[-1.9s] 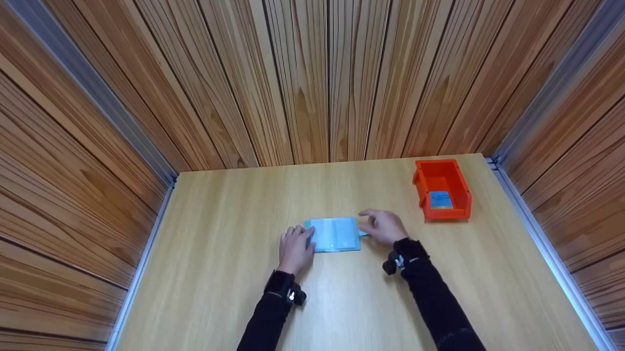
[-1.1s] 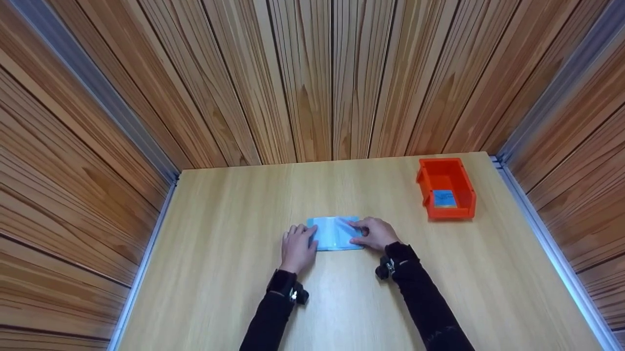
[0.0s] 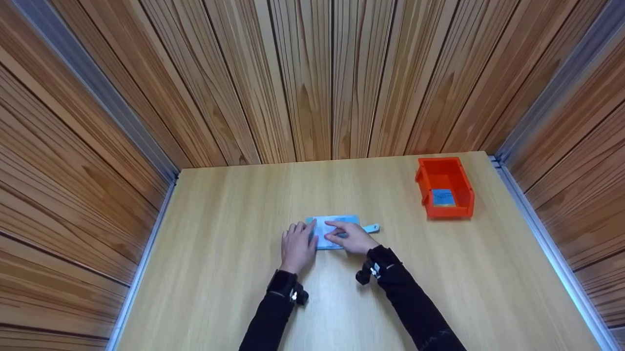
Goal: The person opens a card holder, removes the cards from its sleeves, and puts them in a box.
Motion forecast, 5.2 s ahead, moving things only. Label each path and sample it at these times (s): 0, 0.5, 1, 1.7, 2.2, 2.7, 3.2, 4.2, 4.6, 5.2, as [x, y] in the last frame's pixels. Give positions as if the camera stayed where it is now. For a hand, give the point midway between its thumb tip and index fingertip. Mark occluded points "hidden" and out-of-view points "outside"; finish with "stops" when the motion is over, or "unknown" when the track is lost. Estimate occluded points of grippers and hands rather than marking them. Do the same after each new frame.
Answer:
blue card: [347, 232] [347, 232] [347, 232] [347, 232] [346, 231] [346, 231] [345, 230] [318, 229] [315, 229] [324, 226]
left hand: [321, 229] [323, 232] [324, 231] [339, 233] [341, 233] [343, 232] [342, 232] [316, 228] [313, 229] [320, 227]
right hand: [330, 230] [349, 222] [358, 231] stops

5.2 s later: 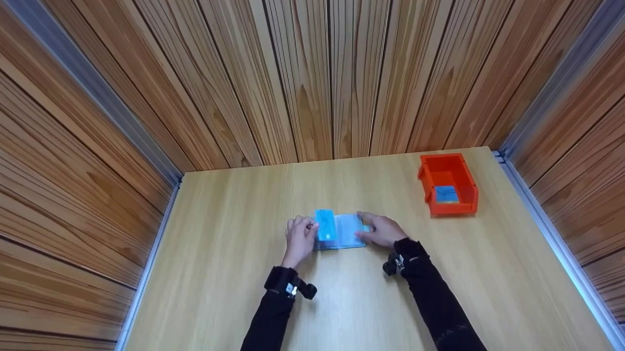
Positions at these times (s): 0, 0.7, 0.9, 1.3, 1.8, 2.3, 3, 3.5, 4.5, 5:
blue card: [326, 225] [342, 219] [350, 214] [392, 181] [462, 164] [464, 181] [451, 196] [445, 191] stops
right hand: [360, 224] [356, 225] [364, 220] [402, 188] [469, 172] [471, 189] [456, 202] [453, 202] [358, 227] [355, 230]

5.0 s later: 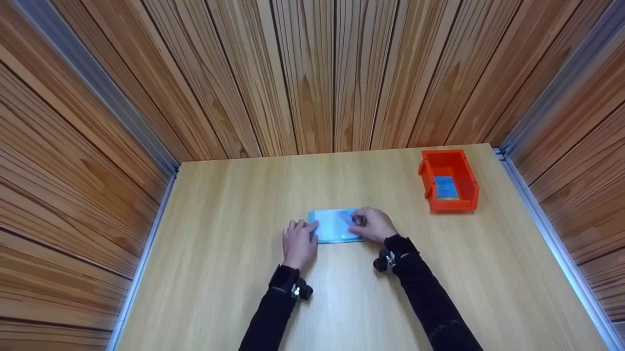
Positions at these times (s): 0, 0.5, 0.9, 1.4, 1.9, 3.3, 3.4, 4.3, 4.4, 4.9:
blue card: hidden [348, 224] [348, 224] [348, 224] [348, 224] [348, 225] [347, 224] [320, 224] [324, 223] [340, 215]
left hand: [322, 228] [319, 215] [326, 225] [326, 227] [326, 227] [346, 227] [343, 227] [317, 226] [320, 225] [334, 220]
right hand: [354, 224] [343, 214] [339, 222] [361, 223] [362, 225] [363, 225] [362, 225] [362, 225] [362, 224] [355, 216]

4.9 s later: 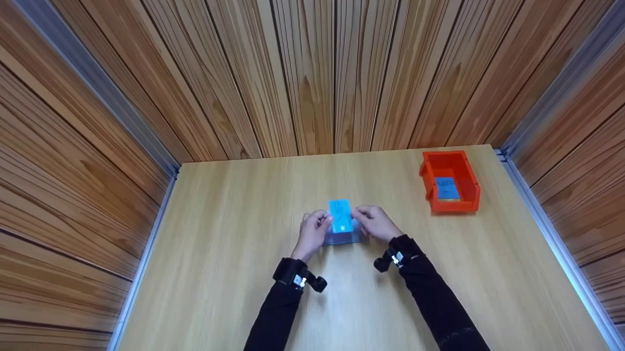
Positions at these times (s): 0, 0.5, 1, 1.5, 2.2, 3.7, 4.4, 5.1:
blue card: [341, 216] [350, 213] [419, 177] [459, 182] [453, 196] [448, 191] stops
left hand: [334, 221] [328, 224] [323, 228] stops
right hand: [356, 217] [363, 215] [429, 181] [468, 189] [459, 197] [367, 215] [359, 225] [361, 226]

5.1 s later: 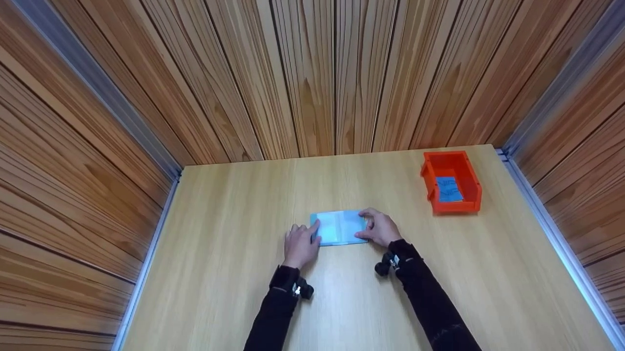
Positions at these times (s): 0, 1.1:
right hand: [362, 227] [334, 231]

